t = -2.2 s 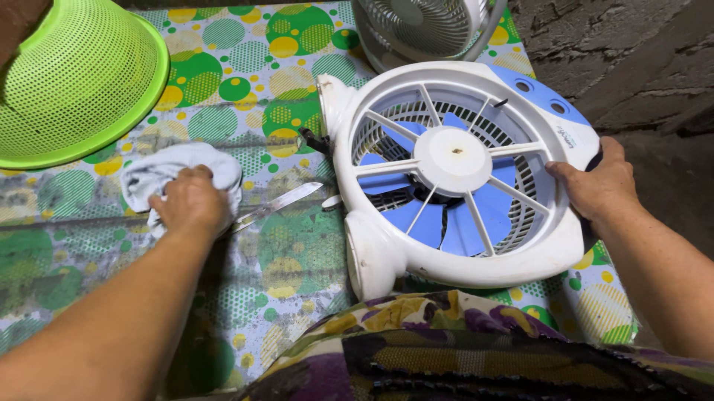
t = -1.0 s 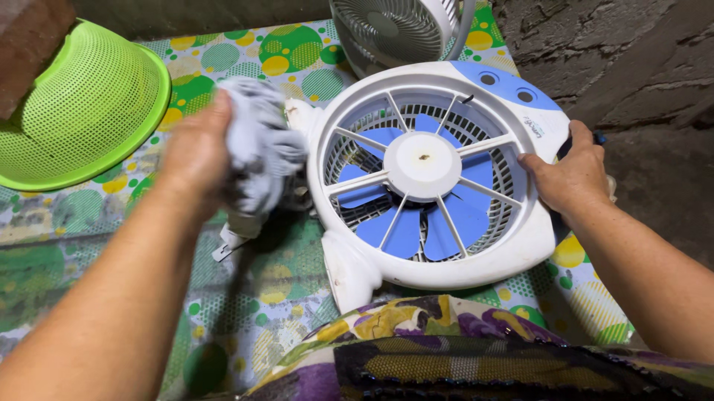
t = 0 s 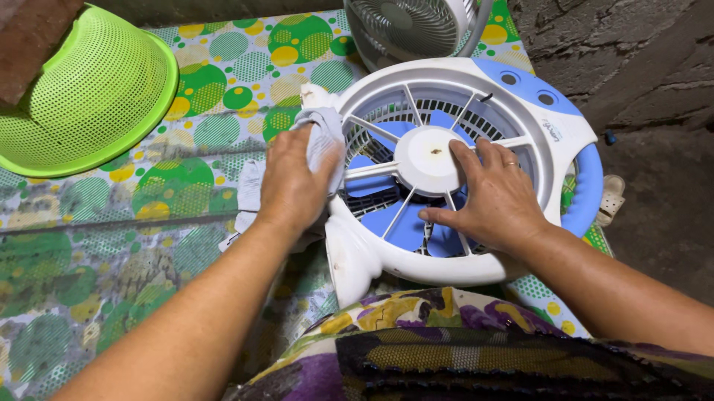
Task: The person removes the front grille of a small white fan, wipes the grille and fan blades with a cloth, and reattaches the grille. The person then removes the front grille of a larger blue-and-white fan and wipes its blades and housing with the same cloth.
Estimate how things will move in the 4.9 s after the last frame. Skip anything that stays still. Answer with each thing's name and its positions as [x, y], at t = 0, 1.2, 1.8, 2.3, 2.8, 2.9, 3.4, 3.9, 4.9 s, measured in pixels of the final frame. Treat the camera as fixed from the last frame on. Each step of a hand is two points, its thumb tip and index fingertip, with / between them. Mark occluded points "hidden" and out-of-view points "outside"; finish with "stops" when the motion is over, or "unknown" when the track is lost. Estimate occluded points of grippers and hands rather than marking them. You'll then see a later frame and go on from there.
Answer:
blue-and-white fan: [437, 172] [439, 177] [442, 177] [441, 173] [448, 183] [448, 183] [443, 186] [447, 189] [460, 189]
light grey cloth: [301, 156] [262, 197] [281, 194] [270, 185] [245, 187] [246, 187] [246, 195] [243, 192] [167, 196]
left hand: [338, 153]/[313, 121] [339, 200]/[293, 169] [341, 204]/[325, 168] [342, 190]/[292, 161] [351, 183]/[298, 138] [352, 182]/[297, 137] [344, 194]/[291, 152] [343, 198]/[294, 159] [279, 216]/[283, 211]
right hand: [428, 220]/[457, 140] [445, 219]/[470, 148] [446, 219]/[461, 155] [448, 171]/[466, 130] [399, 109]/[397, 95] [396, 112]/[385, 98] [390, 116]/[397, 117] [425, 126]/[426, 115] [445, 127]/[451, 114]

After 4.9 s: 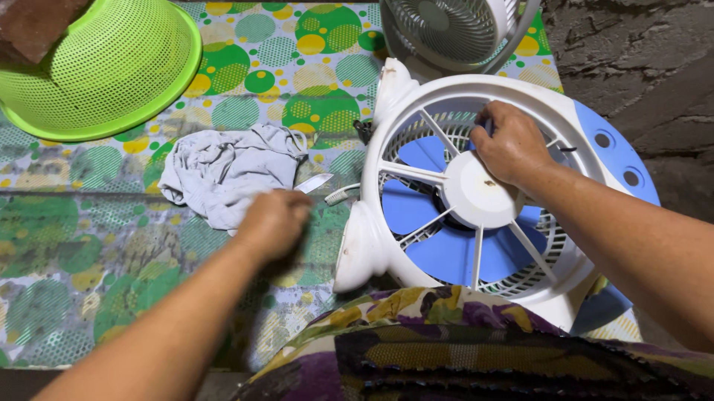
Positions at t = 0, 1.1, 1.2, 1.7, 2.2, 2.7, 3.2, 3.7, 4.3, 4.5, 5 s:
white and green toothbrush: [344, 193] [307, 143] [296, 188] [308, 248] [306, 218] [345, 169] [359, 163] [354, 162] [361, 165] [363, 163] [380, 159]
left hand: [300, 204]/[303, 200] [284, 122]/[283, 124] [283, 117]/[284, 120] [283, 244]/[293, 224] [278, 234]/[275, 225] [375, 201]/[334, 179] [380, 208]/[348, 175] [375, 208]/[344, 178] [378, 212]/[350, 179] [377, 217]/[348, 179] [334, 168]/[352, 162]
right hand: [475, 133]/[482, 121] [484, 167]/[487, 148] [485, 167]/[487, 149] [443, 177]/[443, 160] [405, 219]/[406, 200] [412, 200]/[415, 132] [391, 177]/[420, 144] [422, 162]/[407, 144] [436, 153]/[444, 127] [450, 135]/[461, 133] [463, 134]/[459, 128]

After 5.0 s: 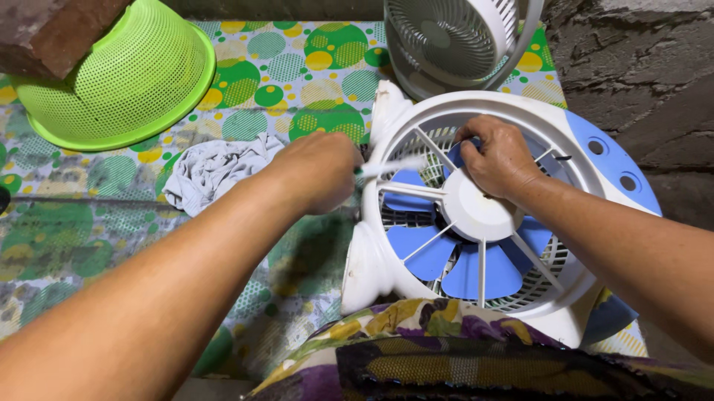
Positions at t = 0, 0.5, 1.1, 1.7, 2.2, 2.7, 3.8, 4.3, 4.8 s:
left hand: [334, 178]/[352, 172] [391, 167]/[390, 169] [402, 183]/[409, 170] [414, 170]/[416, 166] [411, 179]/[416, 176] [399, 182]/[406, 171] [398, 165]/[406, 156] [409, 173]/[417, 164] [385, 177]/[394, 173]

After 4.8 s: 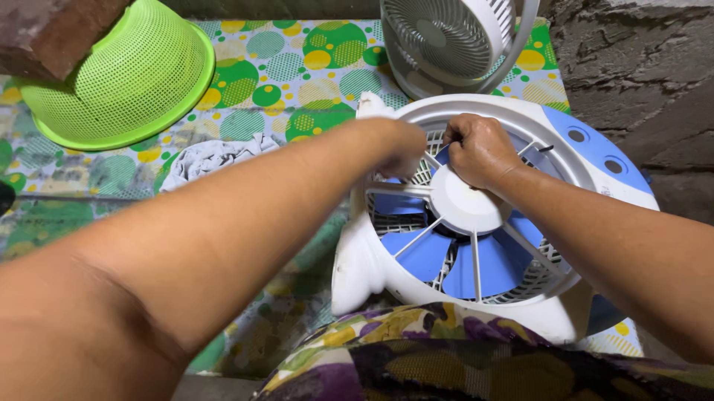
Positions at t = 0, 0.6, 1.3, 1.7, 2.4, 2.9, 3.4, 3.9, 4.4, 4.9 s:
left hand: [381, 174]/[390, 170] [398, 170]/[402, 163] [400, 158]/[401, 156] [395, 166]/[392, 165] [397, 162]/[397, 156] [412, 164]/[411, 162] [381, 155]/[376, 154] [355, 178]/[355, 168] [364, 166]/[371, 157] [392, 158]/[397, 148]

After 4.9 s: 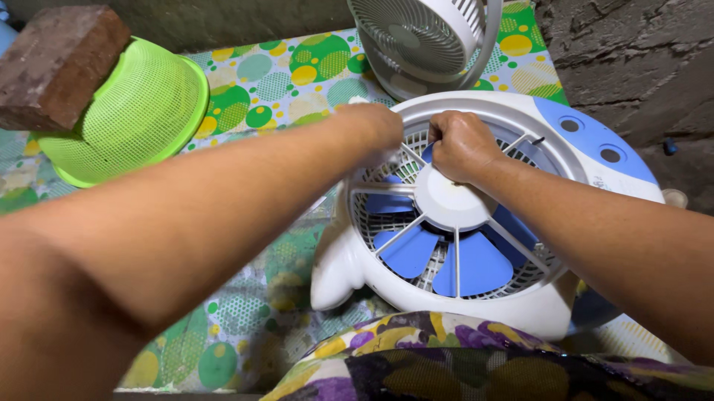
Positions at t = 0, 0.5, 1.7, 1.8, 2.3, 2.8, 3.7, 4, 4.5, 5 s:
white and green toothbrush: hidden hidden hidden hidden hidden hidden [323, 145] [314, 162] [323, 167] [324, 156]
left hand: [379, 159]/[384, 149] [388, 177]/[396, 171] [385, 179]/[394, 176] [380, 164]/[388, 161] [381, 167]/[389, 162] [382, 176]/[395, 172] [309, 165]/[315, 154] [345, 192]/[311, 172] [353, 200]/[313, 172] [348, 189]/[319, 163]
right hand: [442, 145]/[437, 145] [441, 141]/[434, 140] [445, 139]/[436, 140] [444, 142]/[437, 142] [446, 144]/[438, 145] [450, 144]/[441, 145] [388, 173]/[369, 175] [393, 178]/[366, 179] [397, 175]/[381, 180] [418, 152]/[385, 151]

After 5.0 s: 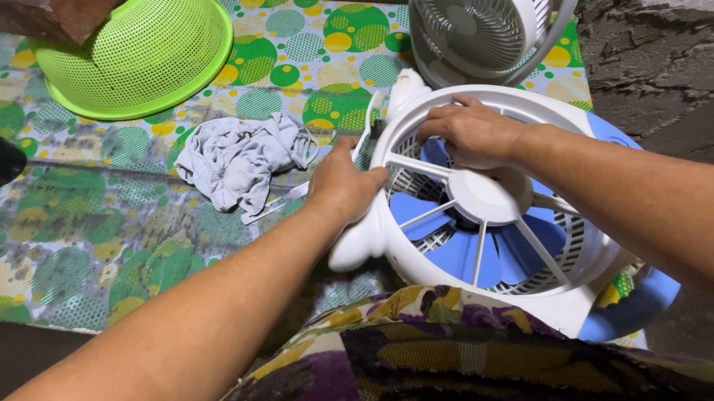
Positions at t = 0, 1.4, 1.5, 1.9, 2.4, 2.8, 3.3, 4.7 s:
white and green toothbrush: [365, 136] [394, 96] [398, 95] [398, 98] [392, 90] [421, 128] [445, 157] hidden
left hand: [384, 173]/[355, 142] [393, 140]/[380, 102] [392, 142]/[381, 105] [391, 143]/[381, 105] [375, 115]/[379, 103] [393, 127]/[394, 117] [425, 152]/[439, 147] [417, 147]/[427, 136]
right hand: [453, 150]/[420, 143] [472, 120]/[457, 117] [467, 120]/[442, 118] [461, 146]/[423, 148] [484, 99]/[466, 92] [471, 96]/[469, 113] [461, 116]/[465, 131] [489, 140]/[455, 125]

